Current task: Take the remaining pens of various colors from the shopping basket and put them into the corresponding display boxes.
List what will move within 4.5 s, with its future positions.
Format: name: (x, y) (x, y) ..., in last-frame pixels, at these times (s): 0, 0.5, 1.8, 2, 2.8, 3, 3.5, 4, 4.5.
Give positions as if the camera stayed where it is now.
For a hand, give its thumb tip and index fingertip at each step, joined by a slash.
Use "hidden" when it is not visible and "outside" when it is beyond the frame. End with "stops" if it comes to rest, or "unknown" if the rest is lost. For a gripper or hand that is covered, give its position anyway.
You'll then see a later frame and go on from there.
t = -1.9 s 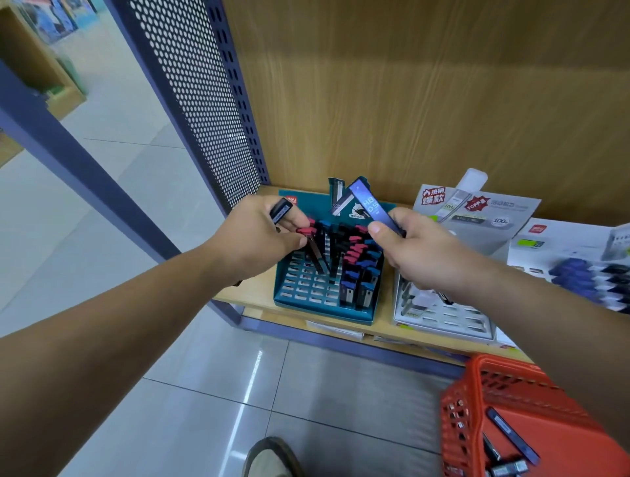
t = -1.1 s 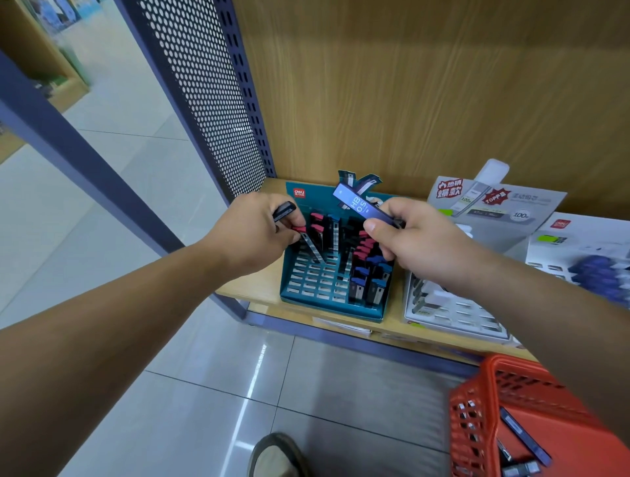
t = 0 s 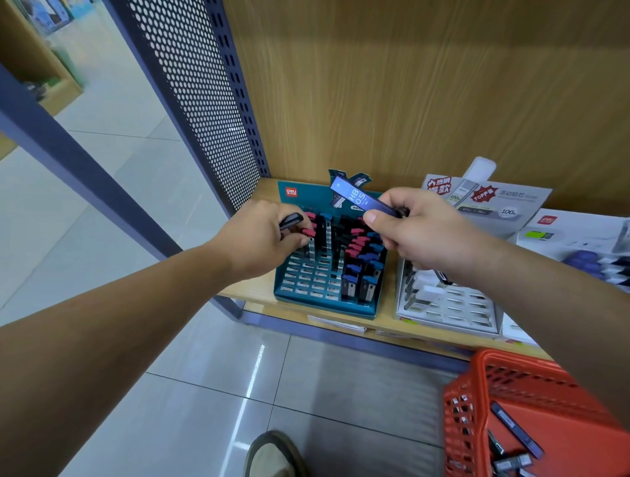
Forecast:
blue HB lead case: (362, 199) (358, 200) (331, 187) (306, 201) (272, 212) (255, 213) (261, 222) (278, 235) (279, 237)
black HB lead case: (290, 222) (278, 214) (294, 188) (281, 175) (258, 194) (240, 192) (247, 198) (269, 214) (268, 232)
black HB lead case: hidden hidden (286, 276) (276, 271) (237, 285) (223, 290) (225, 295) (237, 302) (218, 319)
slim black lead case: (443, 277) (439, 278) (401, 280) (392, 250) (329, 209) (327, 234) (322, 193) (332, 198) (325, 257)
left hand: (306, 236)/(309, 235) (297, 226)/(301, 225) (338, 182)/(325, 209) (310, 186)/(309, 194) (305, 195)/(296, 214) (287, 189)/(286, 210) (293, 195)/(295, 210) (318, 224)/(302, 230) (299, 244)/(285, 251)
right hand: (366, 209)/(373, 223) (362, 210)/(368, 223) (347, 209)/(340, 230) (384, 178)/(353, 212) (340, 200)/(344, 203) (327, 239)/(324, 235) (318, 200)/(327, 198) (345, 161)/(344, 176) (323, 243)/(333, 243)

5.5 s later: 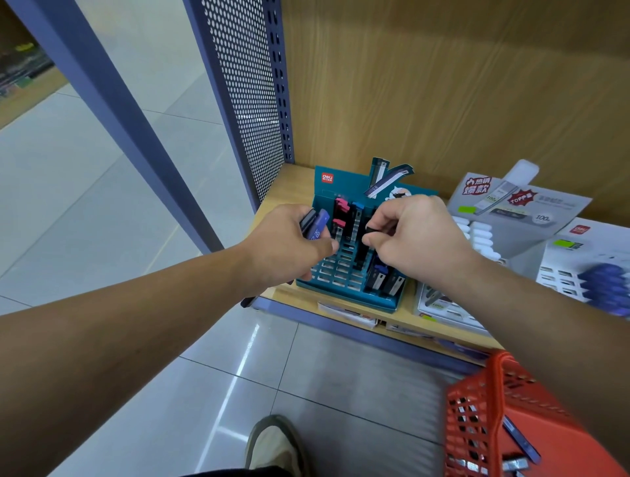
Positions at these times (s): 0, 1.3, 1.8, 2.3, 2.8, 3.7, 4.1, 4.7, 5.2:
blue HB lead case: (317, 227) (326, 230) (406, 207) (628, 231) outside outside outside outside outside
black HB lead case: (307, 221) (315, 223) (397, 207) (561, 175) outside outside outside outside outside
black HB lead case: (247, 301) (252, 301) (370, 293) outside hidden outside outside outside outside
left hand: (338, 238)/(324, 240) (345, 242)/(330, 244) (442, 148)/(427, 200) outside outside outside outside outside outside
right hand: (367, 236)/(370, 238) (370, 244)/(366, 236) (442, 252)/(448, 251) outside outside outside outside outside outside

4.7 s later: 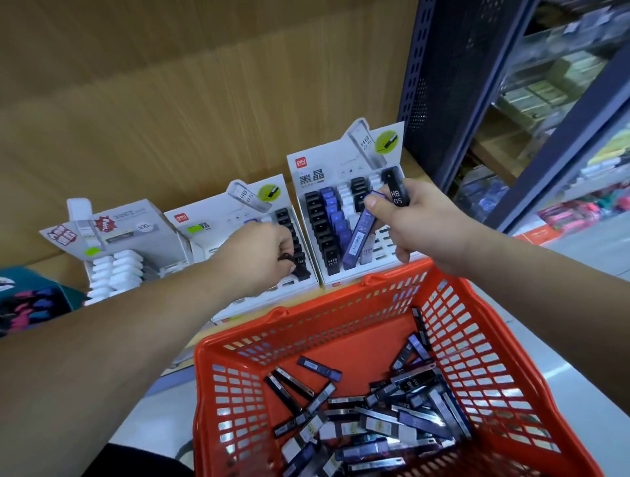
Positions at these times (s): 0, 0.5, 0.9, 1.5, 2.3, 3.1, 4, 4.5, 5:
blue HB lead case: (359, 236) (358, 227) (351, 225) (366, 200) (403, 209) stops
black HB lead case: (395, 188) (408, 178) (399, 174) (424, 201) (446, 203) (388, 181) (380, 220) (372, 227) (372, 227)
left hand: (289, 264)/(284, 262) (305, 271)/(297, 268) (363, 249)/(351, 232) (370, 180)/(361, 195) (405, 202)/(405, 199) (376, 214)/(392, 218) (333, 225)/(338, 213) (312, 261)/(323, 257) outside/(302, 414)
right hand: (368, 196)/(372, 208) (374, 189)/(376, 202) (361, 192)/(362, 211) (411, 188)/(406, 192) (454, 188)/(454, 185) (403, 168)/(398, 165) (393, 210)/(382, 209) (383, 252)/(403, 256) outside/(404, 384)

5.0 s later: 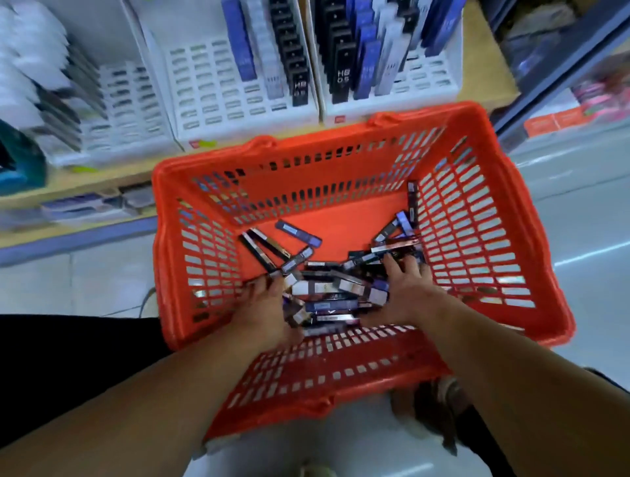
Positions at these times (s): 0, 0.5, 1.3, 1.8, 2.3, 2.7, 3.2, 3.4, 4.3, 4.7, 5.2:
bunch of mostly blue lead cases: (330, 307) (330, 307) (329, 263) (329, 263) (321, 257) (312, 248) (292, 227) (291, 226) (264, 83) (278, 66) (230, 53)
bunch of dark lead cases: (369, 270) (369, 270) (342, 222) (338, 220) (330, 223) (340, 220) (364, 223) (366, 219) hidden (379, 55) hidden
dark red pink-capped lead case: hidden hidden hidden hidden hidden hidden hidden hidden (359, 72) (357, 79) (278, 74)
left hand: (306, 334)/(280, 272) (332, 295)/(301, 237) (334, 276)/(315, 222) (333, 274)/(311, 241) (323, 262)/(304, 248) (314, 257)/(302, 248) (308, 229)/(305, 242) (313, 218)/(309, 217) outside/(322, 34) (340, 16)/(326, 22) outside/(282, 2)
right hand: (359, 324)/(386, 253) (351, 292)/(362, 214) (333, 248)/(380, 190) (338, 249)/(347, 212) (340, 248)/(347, 223) (347, 246)/(343, 229) (359, 253)/(360, 258) (359, 248)/(361, 255) (367, 188)/(356, 179) (345, 160)/(340, 129) (356, 35)/(388, 90)

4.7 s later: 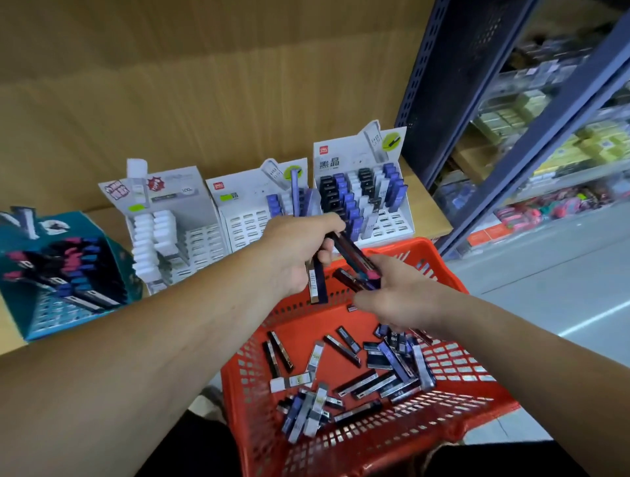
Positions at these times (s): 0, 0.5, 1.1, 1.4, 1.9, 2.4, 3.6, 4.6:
bunch of mostly blue lead cases: (307, 241) (284, 234) (307, 212) (315, 205) (143, 234) (111, 285) (88, 299) (71, 285)
bunch of dark lead cases: (369, 290) (391, 258) (397, 252) (406, 260) (289, 209) (190, 203) (160, 246) (199, 219)
white-capped clear lead case: hidden (369, 215) (372, 216) (373, 240) (215, 220) (149, 241) (150, 269) (142, 261)
dark red pink-capped lead case: hidden hidden hidden hidden (262, 193) (177, 203) (155, 252) (143, 241)
dark red pink-capped lead case: (354, 258) (313, 255) (315, 250) (302, 259) (158, 271) (124, 313) (115, 315) (95, 304)
left hand: (344, 232)/(337, 233) (313, 222)/(314, 224) (351, 202)/(339, 204) (363, 205)/(347, 206) (190, 219)/(188, 217) (150, 254)/(155, 267) (128, 271)/(114, 277) (107, 258)/(110, 254)
right hand: (353, 298)/(348, 280) (354, 252)/(371, 269) (360, 270)/(364, 261) (372, 267)/(358, 267) (239, 218)/(238, 203) (170, 220)/(183, 225) (158, 257)/(160, 242) (163, 237)/(160, 228)

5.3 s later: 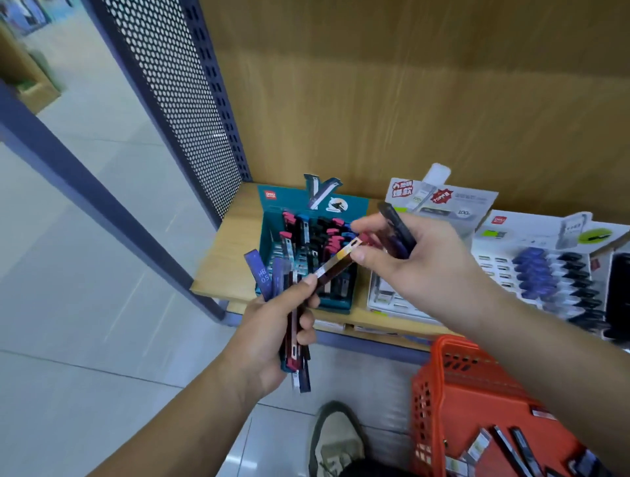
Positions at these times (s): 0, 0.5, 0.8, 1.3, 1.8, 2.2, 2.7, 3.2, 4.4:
bunch of mostly blue lead cases: (283, 310) (240, 309) (244, 299) (254, 270) (223, 285) (225, 279) (239, 284) (246, 251) (244, 293)
bunch of dark lead cases: (396, 230) (303, 219) (289, 220) (301, 210) (294, 218) (285, 225) (288, 201) (318, 265) (301, 223)
dark red pink-capped lead case: (337, 262) (278, 246) (264, 248) (264, 242) (274, 254) (270, 252) (264, 248) stops
dark red pink-capped lead case: (293, 329) (251, 322) (253, 335) (246, 316) (240, 297) (242, 290) (250, 301) (285, 276) (280, 248)
left hand: (319, 283)/(320, 290) (273, 286)/(262, 289) (273, 280)/(265, 282) (285, 269)/(274, 272) (262, 264)/(250, 263) (262, 256)/(252, 254) (253, 234)/(265, 259) (273, 220)/(285, 242) (267, 256)/(264, 272)
right hand: (354, 248)/(352, 229) (290, 235)/(297, 239) (278, 234)/(284, 240) (276, 243)/(275, 235) (280, 233)/(298, 237) (277, 238)/(287, 237) (259, 221)/(271, 225) (277, 310)/(301, 295) (282, 238)/(293, 243)

